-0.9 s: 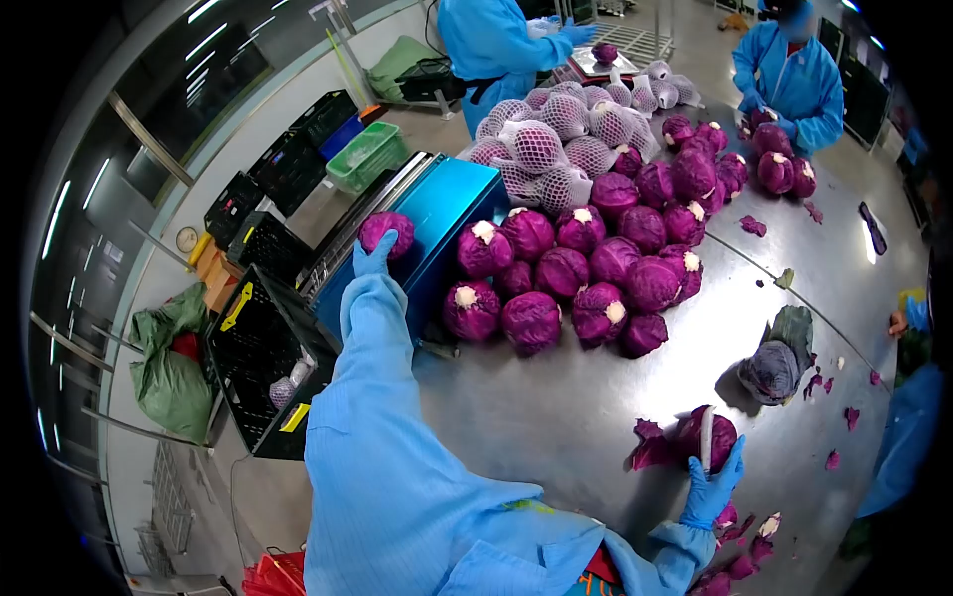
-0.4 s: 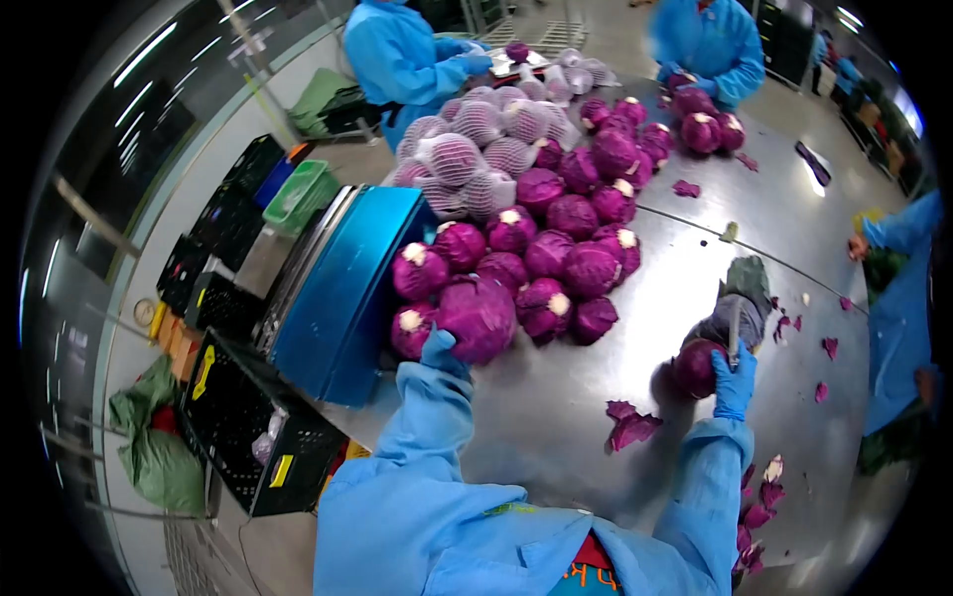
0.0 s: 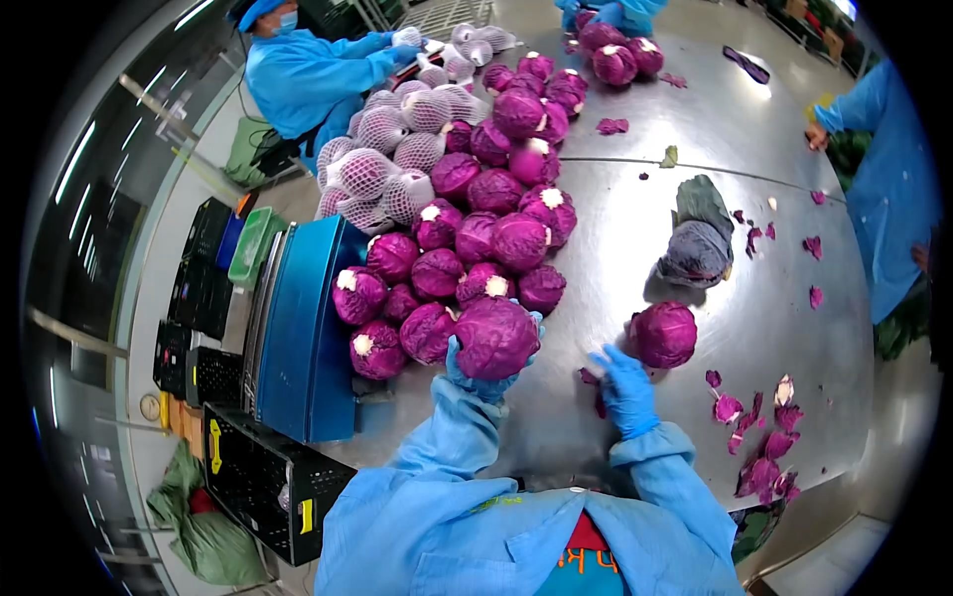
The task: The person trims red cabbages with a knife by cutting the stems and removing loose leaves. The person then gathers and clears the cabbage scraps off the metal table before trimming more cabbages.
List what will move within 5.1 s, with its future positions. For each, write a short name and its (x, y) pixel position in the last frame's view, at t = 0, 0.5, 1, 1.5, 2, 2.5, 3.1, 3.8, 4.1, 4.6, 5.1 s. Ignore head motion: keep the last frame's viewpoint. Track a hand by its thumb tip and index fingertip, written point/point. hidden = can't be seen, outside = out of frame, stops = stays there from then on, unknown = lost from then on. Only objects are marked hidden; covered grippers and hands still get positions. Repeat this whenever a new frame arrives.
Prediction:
small red cabbage: (494, 338) (553, 378) (606, 409) (639, 403) (633, 416) (634, 413) (637, 411) (636, 408) (635, 407) (643, 414) (659, 425)
round red cabbage: (663, 335) (663, 335) (678, 302) (670, 304) stops
steel knife: (708, 331) (714, 403) (665, 318) (686, 413) (650, 423) (635, 424) (642, 413) (642, 402) (650, 396) (661, 394) (672, 393)
bunch of purple leaf scraps: (597, 392) (706, 411) (729, 417) stops
left hand: (441, 340)/(513, 304) (527, 395)/(556, 339) (611, 416)/(594, 384) (639, 431)/(637, 364) (641, 441)/(621, 381) (643, 441)/(618, 378) (644, 438)/(626, 378) unknown
right hand: (605, 380)/(597, 357) (709, 420)/(719, 397) (666, 337)/(690, 298) (675, 429)/(675, 436) (653, 449)/(655, 456) (639, 444)/(648, 450) (651, 429)/(650, 440) (648, 423)/(651, 430) (652, 416)/(649, 433) (655, 409)/(656, 396) (654, 430)/(659, 420)

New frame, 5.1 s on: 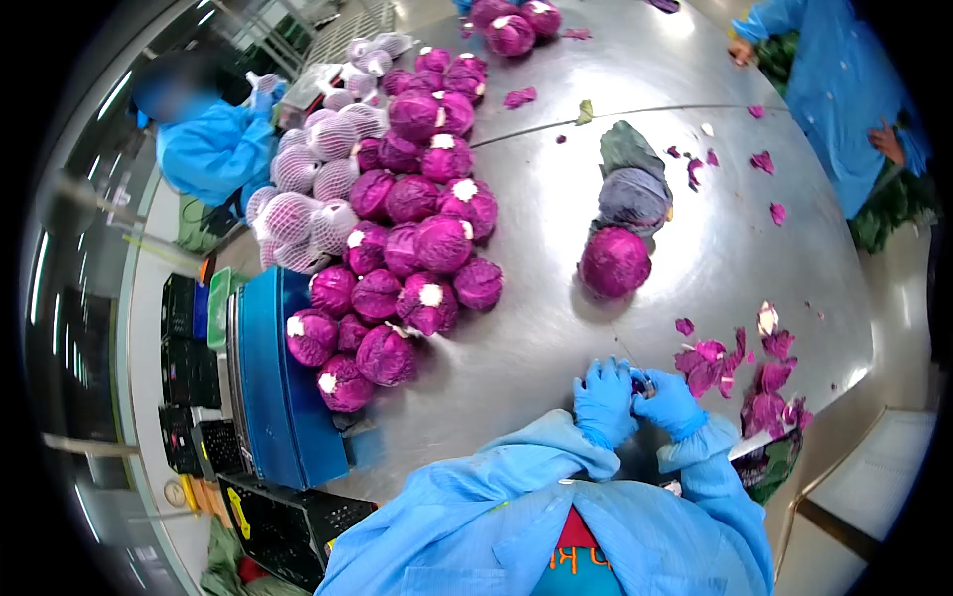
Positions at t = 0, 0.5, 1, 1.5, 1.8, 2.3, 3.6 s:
small red cabbage: (633, 392) (619, 404) (585, 408) (576, 410) (573, 408) (577, 425) (588, 426)
steel knife: (641, 354) (652, 349) (623, 366) (602, 365) (589, 376) (623, 396) (628, 364)
purple leaf with white rib: hidden (637, 376) (722, 320) stops
left hand: (629, 408)/(622, 364) (634, 415)/(624, 372) (593, 442)/(592, 389) (583, 427)/(563, 387) (576, 421)/(564, 388) (562, 431)/(590, 400) (586, 453)/(595, 383)
right hand: (627, 399)/(632, 386) (647, 378)/(649, 366) (623, 387)/(625, 375) (596, 395)/(591, 382) (598, 395)/(598, 387) (603, 416)/(602, 383) (611, 402)/(609, 399)

